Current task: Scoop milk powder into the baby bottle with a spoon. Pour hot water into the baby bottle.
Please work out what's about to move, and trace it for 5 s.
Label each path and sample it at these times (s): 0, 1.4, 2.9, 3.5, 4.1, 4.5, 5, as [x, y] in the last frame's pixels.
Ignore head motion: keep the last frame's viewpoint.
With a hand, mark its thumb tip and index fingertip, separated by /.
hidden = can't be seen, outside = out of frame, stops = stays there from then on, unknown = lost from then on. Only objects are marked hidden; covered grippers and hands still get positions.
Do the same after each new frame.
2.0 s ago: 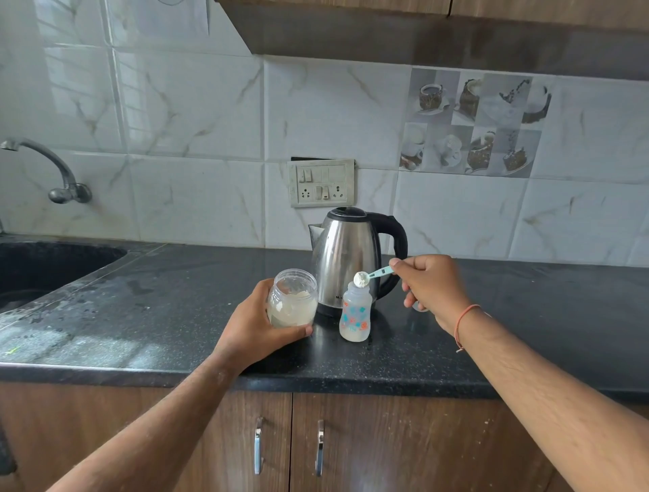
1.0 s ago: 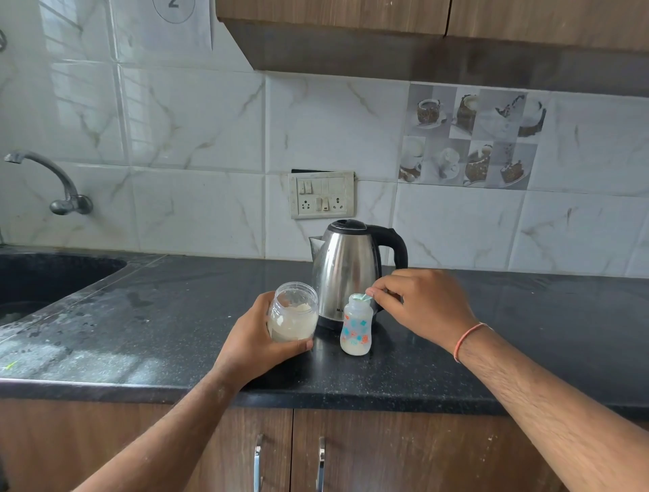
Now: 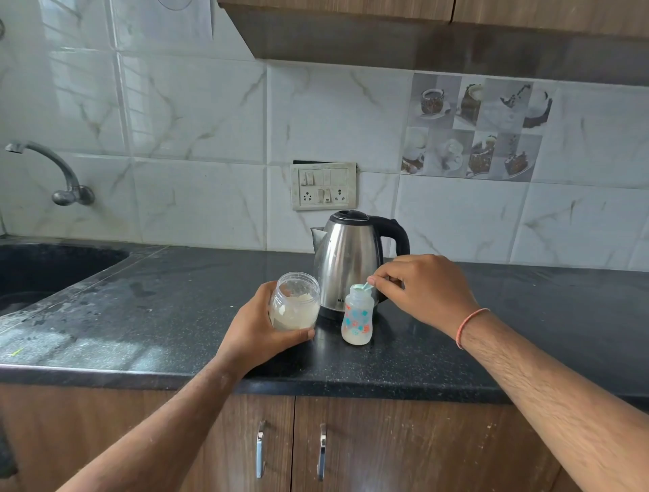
glass jar of milk powder: [295, 302] [295, 303] [262, 295] stops
small mint green scoop: [367, 286] [310, 287] hidden [258, 284] stops
patterned baby bottle: [358, 317] [358, 317] [351, 319] [321, 321] [313, 316] [308, 309] [309, 306]
steel electric kettle: [349, 264] [349, 264] [349, 264] [349, 264] [348, 269] [351, 271] [372, 286]
left hand: [314, 334]/[288, 287] [314, 334]/[288, 288] [299, 305]/[262, 256] [337, 338]/[321, 334] [326, 338]/[316, 331] [321, 321]/[306, 323] [324, 318]/[313, 318]
right hand: [373, 276]/[378, 281] [320, 273]/[319, 279] [347, 336]/[358, 313] [368, 314]/[369, 298] [413, 224]/[392, 242] [411, 226]/[400, 252] [439, 230]/[432, 263]

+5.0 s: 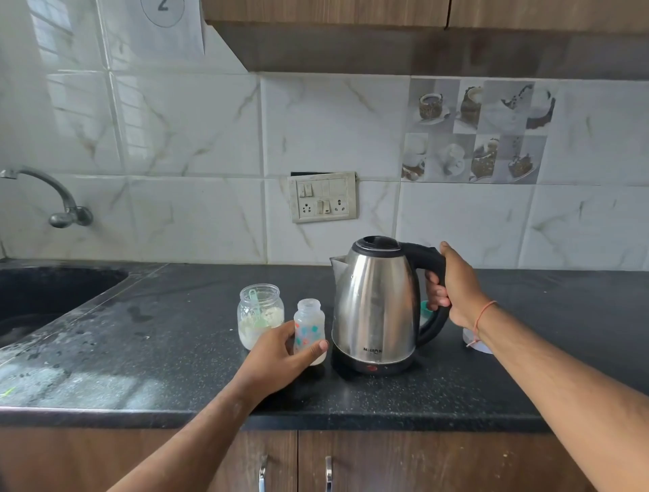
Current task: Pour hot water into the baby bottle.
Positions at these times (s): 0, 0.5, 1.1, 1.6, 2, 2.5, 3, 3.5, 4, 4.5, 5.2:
patterned baby bottle: [309, 331] [311, 327] [306, 316] [306, 316] [302, 315] [300, 317] [297, 318] stops
steel electric kettle: [375, 304] [402, 312] [392, 307] [386, 305] [382, 303] [378, 302] stops
left hand: [326, 343]/[315, 342] [324, 338]/[318, 321] [316, 320]/[314, 306] [316, 321]/[313, 304] [313, 320]/[306, 303] [310, 321]/[305, 305] stops
right hand: [443, 245]/[437, 281] [460, 232]/[462, 274] [433, 217]/[444, 258] [419, 218]/[432, 251] [409, 215]/[423, 248] [401, 214]/[418, 245] [397, 213]/[413, 244] stops

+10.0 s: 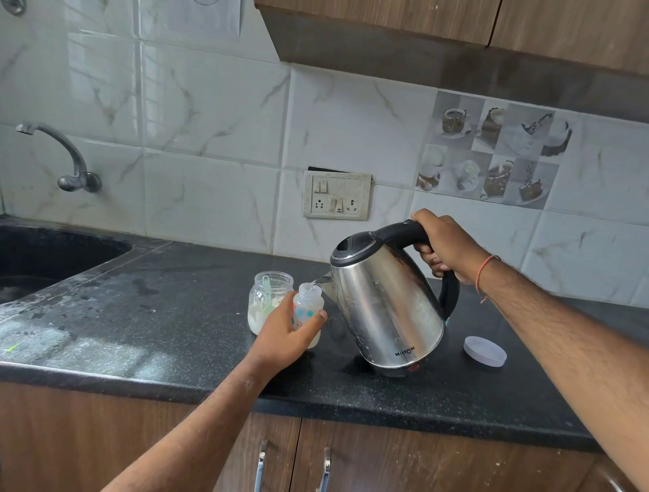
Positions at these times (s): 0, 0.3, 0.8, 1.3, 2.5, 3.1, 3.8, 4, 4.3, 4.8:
right hand: [414, 216]/[429, 247] [414, 216]/[429, 247] [413, 216]/[428, 247] [412, 217]/[428, 246] [412, 216]/[429, 247] [411, 216]/[427, 247] [411, 216]/[427, 247] [412, 217]/[428, 246] [415, 217]/[431, 248] [445, 237]/[454, 268]

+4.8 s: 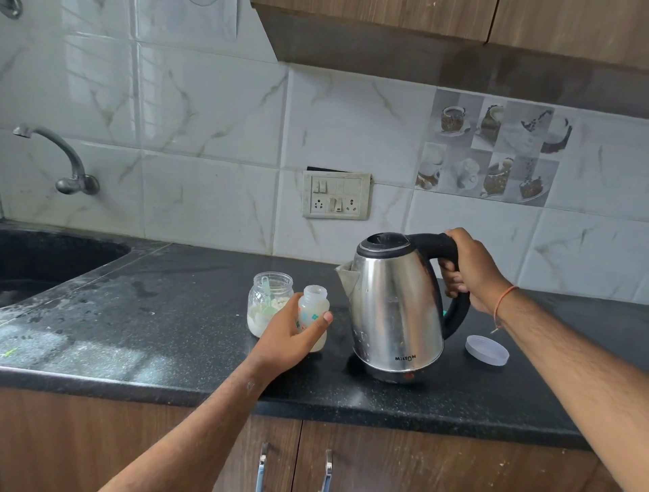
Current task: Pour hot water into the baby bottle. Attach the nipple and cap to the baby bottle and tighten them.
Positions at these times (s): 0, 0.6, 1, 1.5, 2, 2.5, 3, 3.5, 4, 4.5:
patterned baby bottle: [313, 318] [314, 319] [315, 318] [315, 320] [322, 327] [333, 340] [336, 342] [336, 341] [340, 339] [341, 339]
steel electric kettle: [394, 306] [386, 308] [372, 293] [365, 283] stops
teal ring with nipple: hidden hidden hidden [435, 315] [435, 315] [435, 315] [423, 308] [436, 314] [436, 321] [429, 313]
clear plastic bottle cap: hidden hidden [435, 321] [435, 321] [435, 321] [435, 321] [432, 327] [430, 333] [429, 338] [434, 331]
left hand: [329, 311]/[321, 303] [331, 312]/[321, 308] [331, 313]/[322, 304] [332, 315]/[324, 306] [339, 327]/[334, 313] [348, 337]/[339, 322] [351, 347]/[344, 325] [351, 361]/[340, 331] [353, 366]/[345, 345] [352, 367]/[340, 345]
right hand: [445, 235]/[454, 266] [452, 262]/[447, 286] [433, 253]/[425, 271] [423, 249]/[409, 265] [437, 300]/[440, 295] [420, 313]/[449, 297] [404, 313]/[410, 297] [415, 316]/[422, 314] [417, 323]/[425, 314] [403, 324]/[422, 300]

